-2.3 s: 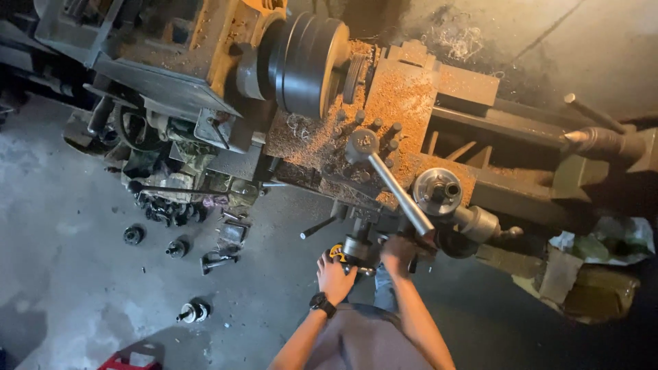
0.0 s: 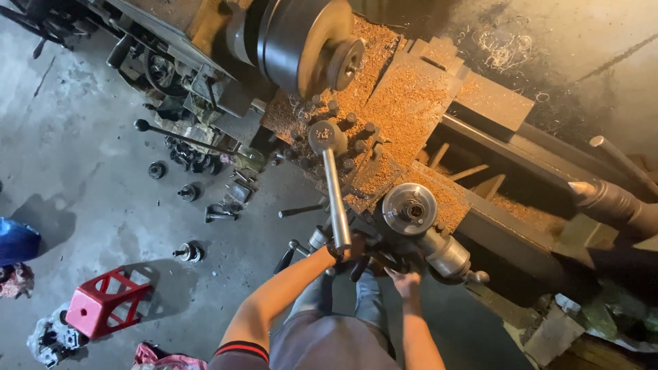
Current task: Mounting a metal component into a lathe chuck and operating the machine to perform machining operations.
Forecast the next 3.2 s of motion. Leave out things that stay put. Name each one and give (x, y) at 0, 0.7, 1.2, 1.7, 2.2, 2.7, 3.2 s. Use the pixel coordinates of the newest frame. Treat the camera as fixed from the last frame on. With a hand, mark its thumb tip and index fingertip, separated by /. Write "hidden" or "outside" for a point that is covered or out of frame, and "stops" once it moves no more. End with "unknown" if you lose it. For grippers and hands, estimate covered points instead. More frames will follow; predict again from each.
black carriage handwheel: (389, 261) (398, 263) (396, 262) (374, 257) (399, 269) (361, 227) (361, 227)
short black control lever: (211, 95) (211, 95) (211, 95) (211, 95) (176, 83) (149, 45) hidden
left hand: (388, 237)/(383, 228) (399, 266)/(396, 264) (414, 274)/(413, 272) (242, 151)/(231, 141) (184, 89)/(168, 71) outside outside
right hand: (389, 262)/(400, 263) (398, 290)/(394, 285) unknown

